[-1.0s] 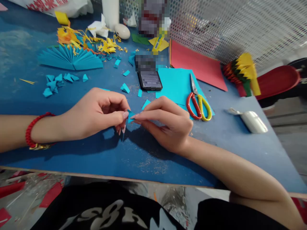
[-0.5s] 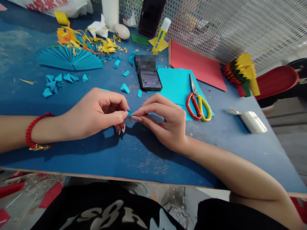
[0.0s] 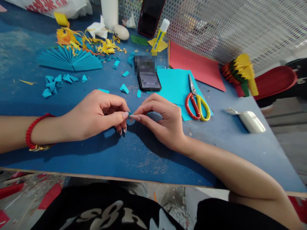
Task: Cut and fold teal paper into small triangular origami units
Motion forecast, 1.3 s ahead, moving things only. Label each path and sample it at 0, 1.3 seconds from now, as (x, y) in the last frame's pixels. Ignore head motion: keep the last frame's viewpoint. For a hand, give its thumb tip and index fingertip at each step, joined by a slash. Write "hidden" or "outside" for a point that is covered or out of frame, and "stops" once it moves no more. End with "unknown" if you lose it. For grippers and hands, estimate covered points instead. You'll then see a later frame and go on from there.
small folded teal paper triangle: (129, 116) (130, 101)
left hand: (130, 116)/(127, 126) (134, 95)/(128, 101)
right hand: (132, 116)/(135, 119) (157, 53)/(158, 51)

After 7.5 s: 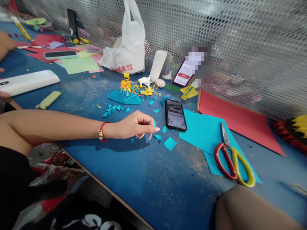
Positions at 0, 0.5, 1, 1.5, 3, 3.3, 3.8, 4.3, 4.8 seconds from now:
left hand: (167, 134)/(148, 137) (160, 130)/(148, 137) (159, 124)/(147, 131) (161, 126)/(148, 131) (158, 151)/(153, 142) (160, 140)/(150, 138) (156, 133)/(152, 140) stops

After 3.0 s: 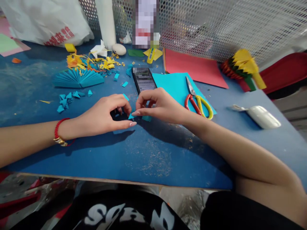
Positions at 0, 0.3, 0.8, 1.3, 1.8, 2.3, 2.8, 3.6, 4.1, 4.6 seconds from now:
small folded teal paper triangle: (131, 117) (129, 109) (131, 107) (131, 108) (131, 106) (128, 108) (128, 110) (129, 111) hidden hidden
left hand: (138, 124)/(130, 118) (135, 113)/(126, 116) (128, 108)/(128, 117) (129, 108)/(129, 116) (128, 107)/(128, 115) (129, 109)/(129, 117) (128, 111)/(127, 118) (129, 110)/(128, 119) (128, 114)/(126, 122) (135, 113)/(129, 124)
right hand: (130, 116)/(140, 113) (128, 108)/(137, 107) (130, 107)/(138, 108) (128, 107)/(137, 108) (134, 102)/(135, 104) (128, 109)/(135, 107) (127, 112)/(135, 113) (126, 113)/(134, 113) (127, 115)/(135, 119) (128, 115)/(135, 121)

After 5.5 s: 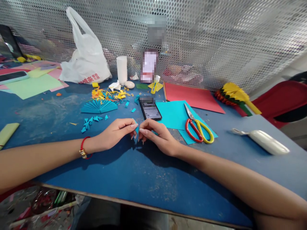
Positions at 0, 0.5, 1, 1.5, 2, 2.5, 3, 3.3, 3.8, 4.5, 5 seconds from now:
left hand: (141, 125)/(133, 136) (141, 128)/(132, 139) (138, 130)/(132, 140) (137, 134)/(133, 143) (137, 132)/(135, 141) stops
right hand: (138, 131)/(140, 135) (141, 132)/(141, 134) (140, 133)/(140, 136) (140, 135)/(139, 137) (138, 133)/(140, 135) (139, 134)/(139, 136) (140, 134)/(140, 136) (142, 134)/(139, 135) (146, 135)/(139, 138) (145, 135)/(139, 138) (142, 134)/(141, 135)

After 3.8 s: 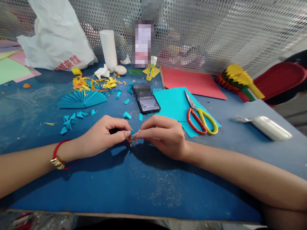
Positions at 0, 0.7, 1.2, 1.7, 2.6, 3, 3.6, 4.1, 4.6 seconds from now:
small folded teal paper triangle: (133, 135) (133, 135) (132, 133) (132, 135) (134, 139) (134, 144) (133, 144) (131, 135) (132, 129)
left hand: (131, 133)/(131, 145) (131, 134)/(131, 144) (130, 133)/(131, 142) (131, 135)/(131, 143) (131, 137)/(131, 146) (132, 143)/(131, 150) (132, 142)/(131, 151) (129, 133)/(128, 142) (131, 129)/(132, 137)
right hand: (143, 135)/(134, 138) (141, 135)/(134, 138) (137, 132)/(136, 133) (138, 131)/(137, 136) (129, 144)/(137, 140) (126, 150)/(140, 149) (124, 151)/(141, 148) (127, 139)/(138, 139) (132, 129)/(137, 132)

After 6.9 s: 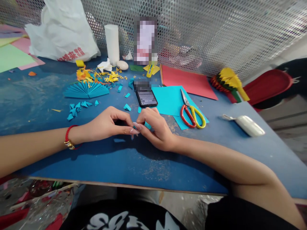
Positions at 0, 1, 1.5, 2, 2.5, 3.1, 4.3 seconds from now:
small folded teal paper triangle: (135, 127) hidden hidden hidden hidden (138, 124) (142, 132)
scissors with red and yellow handles: (190, 111) (189, 111) (208, 114) (185, 123) (172, 120) (166, 143) (164, 149)
left hand: (143, 133)/(133, 135) (131, 126)/(124, 129) (131, 129)/(125, 129) (132, 105)/(128, 111) (141, 117)/(133, 117) (140, 126)/(134, 127) (142, 134)/(137, 135)
right hand: (135, 124)/(140, 130) (182, 113)/(191, 114) (196, 112)/(200, 113) (168, 106)/(177, 123) (154, 118)/(166, 121) (148, 161)/(160, 151) (148, 173)/(161, 164)

